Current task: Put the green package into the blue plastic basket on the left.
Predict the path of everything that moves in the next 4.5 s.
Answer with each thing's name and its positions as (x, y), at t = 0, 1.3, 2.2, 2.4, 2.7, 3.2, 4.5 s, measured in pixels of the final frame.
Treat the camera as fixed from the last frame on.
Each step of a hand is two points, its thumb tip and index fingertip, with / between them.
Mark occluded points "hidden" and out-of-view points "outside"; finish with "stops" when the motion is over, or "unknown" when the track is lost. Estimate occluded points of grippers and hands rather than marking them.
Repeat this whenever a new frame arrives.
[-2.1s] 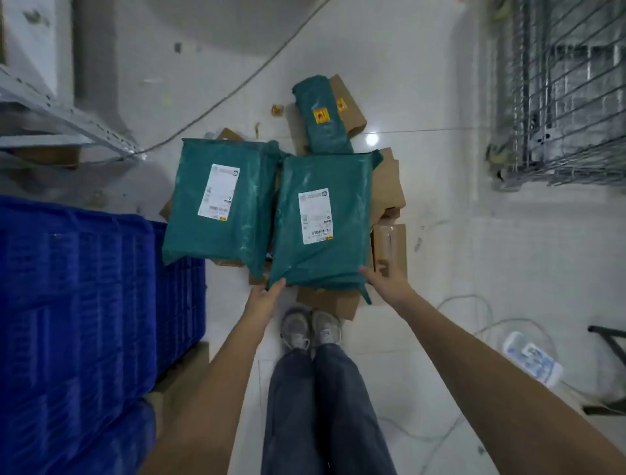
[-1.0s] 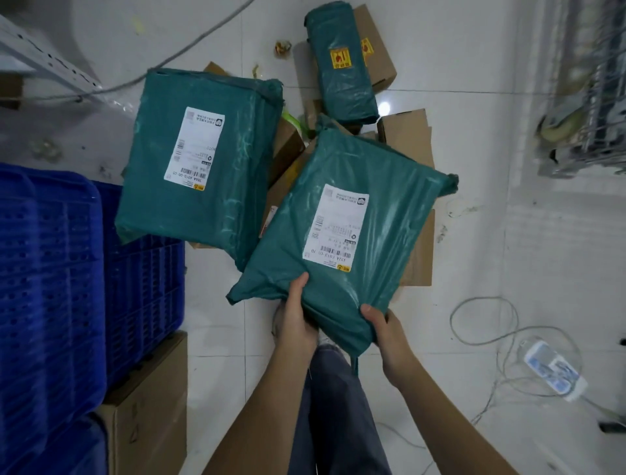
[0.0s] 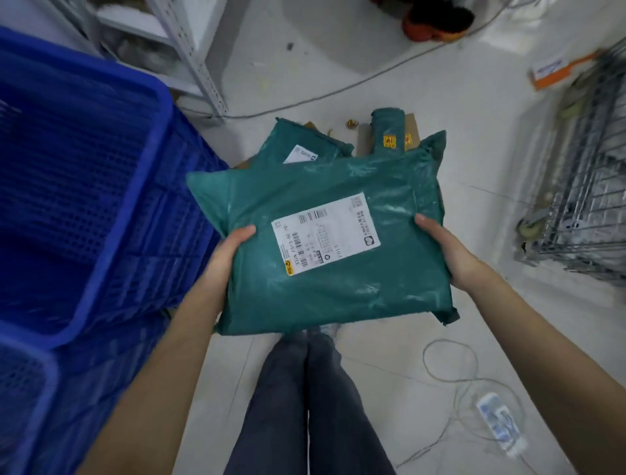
soft green mailer package: (333, 240) outside (31, 334) (47, 331) (42, 327) (52, 323) (20, 314)
left hand: (256, 230)/(268, 231) outside outside outside outside outside outside
right hand: (412, 218)/(392, 225) outside outside outside outside (4, 368)/outside outside

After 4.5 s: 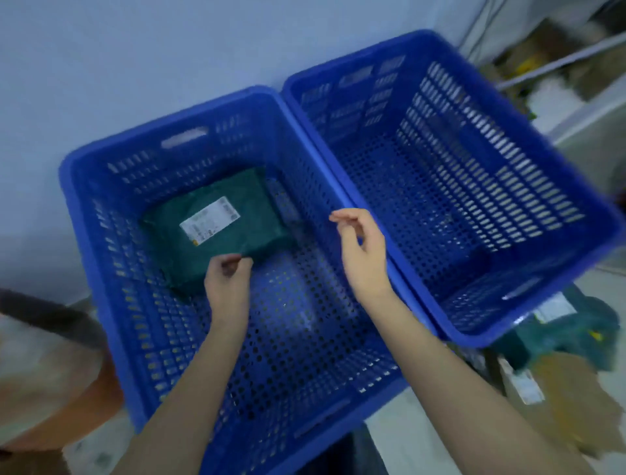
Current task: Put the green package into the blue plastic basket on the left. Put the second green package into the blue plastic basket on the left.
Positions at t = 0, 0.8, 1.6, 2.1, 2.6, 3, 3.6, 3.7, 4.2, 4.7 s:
boxy green mailer package: (543, 321) (543, 321) (543, 321) (536, 304) (534, 306) (546, 331) outside outside outside outside
left hand: (244, 258)/(243, 255) (560, 394)/(560, 400) (517, 340)/(513, 346) (520, 335)/(508, 344) (522, 331)/(510, 337) (516, 342)/(499, 342) outside/(619, 294) outside outside (536, 249)/(542, 248)
right hand: (341, 223)/(329, 217) outside (584, 383)/(576, 389) (586, 286)/(584, 291) (569, 288)/(561, 300) (593, 336)/(576, 347) outside outside outside outside

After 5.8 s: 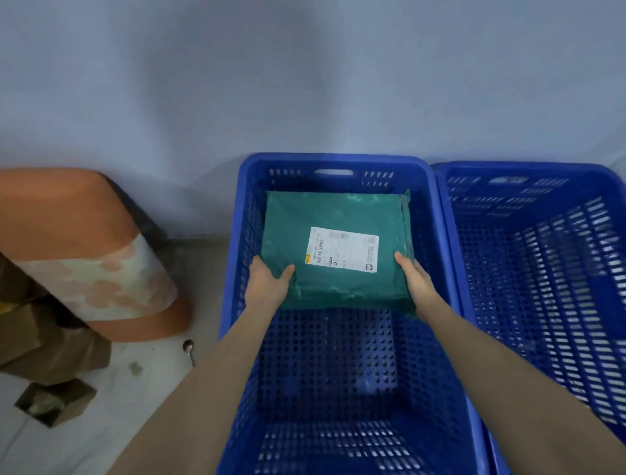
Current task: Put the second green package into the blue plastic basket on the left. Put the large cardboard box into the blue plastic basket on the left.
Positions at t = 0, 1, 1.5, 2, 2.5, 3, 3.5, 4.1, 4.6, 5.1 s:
boxy green mailer package: (336, 250) (313, 239) stops
left hand: (292, 265)/(269, 259) (301, 320)/(295, 287) (297, 306)/(291, 271) (305, 339)/(297, 307) (394, 383)/(389, 355) outside outside outside outside outside
right hand: (395, 251)/(396, 252) (333, 318)/(330, 282) (333, 301)/(326, 267) (357, 320)/(359, 299) (531, 440)/(525, 425) outside outside outside outside outside

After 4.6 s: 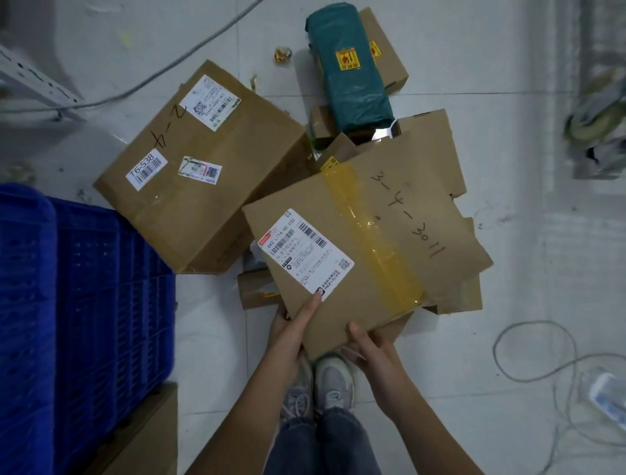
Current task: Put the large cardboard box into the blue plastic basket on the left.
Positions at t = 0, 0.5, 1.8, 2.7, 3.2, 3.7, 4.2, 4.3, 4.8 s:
flat cardboard box with yellow tape: (364, 245) (334, 204) hidden outside outside outside outside outside outside
left hand: (323, 295)/(313, 286) (201, 342)/(203, 300) unknown
right hand: (347, 324)/(349, 310) (614, 187)/(525, 197) unknown

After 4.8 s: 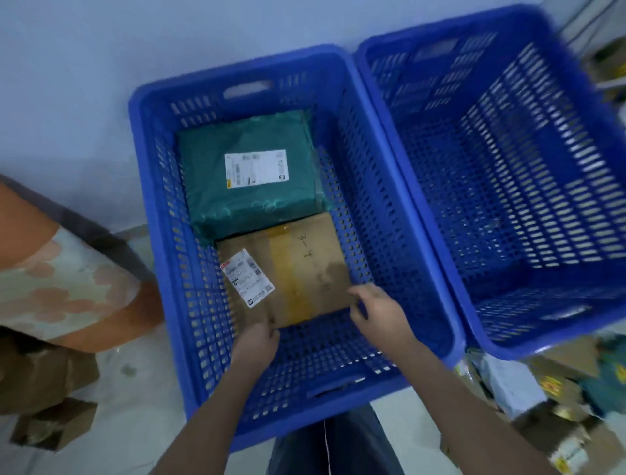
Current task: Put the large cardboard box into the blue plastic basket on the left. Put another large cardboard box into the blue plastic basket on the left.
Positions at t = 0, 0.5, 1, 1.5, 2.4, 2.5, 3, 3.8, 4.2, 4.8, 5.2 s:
large cardboard box labeled T6-538: (567, 357) (567, 357) (567, 357) (567, 357) (539, 318) (542, 325) (624, 361) outside outside (301, 265) (301, 273)
left hand: (273, 327)/(272, 328) (451, 261)/(453, 258) (623, 389)/(607, 379) (553, 357)/(508, 336) (504, 318)/(481, 301) (503, 320)/(484, 303) (579, 331)/(557, 306) outside outside/(535, 317) (228, 345)/(184, 316) (239, 324)/(204, 302)
right hand: (351, 303)/(347, 288) (612, 362)/(625, 352) outside (611, 413)/(611, 416) (583, 355)/(584, 362) (583, 361)/(588, 369) outside outside outside (396, 293)/(403, 253) (365, 292)/(378, 267)

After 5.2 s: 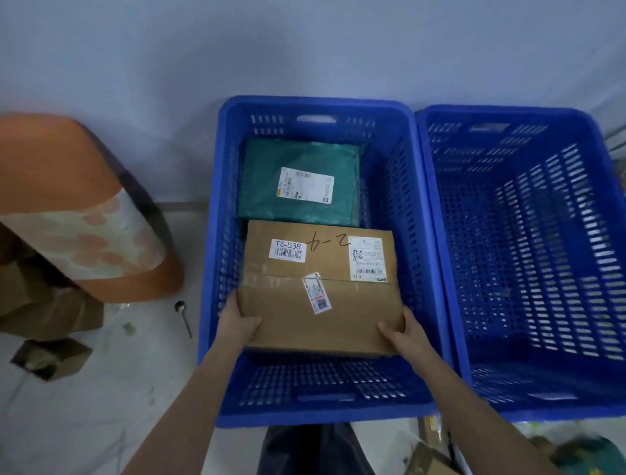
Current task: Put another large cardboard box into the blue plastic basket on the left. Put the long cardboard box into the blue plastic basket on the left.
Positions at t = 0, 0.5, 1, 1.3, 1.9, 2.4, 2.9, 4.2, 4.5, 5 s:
large cardboard box labeled T6-538: (321, 288) (310, 283) (307, 283) (314, 273) (314, 273) (314, 273) hidden hidden hidden hidden
left hand: (259, 318)/(233, 288) (270, 319)/(252, 287) (304, 338)/(300, 291) (289, 309)/(287, 293) (343, 358)/(355, 356) outside outside outside outside outside
right hand: (375, 322)/(392, 303) (363, 318)/(387, 281) (347, 340)/(348, 295) (355, 346)/(345, 308) outside outside outside outside outside outside

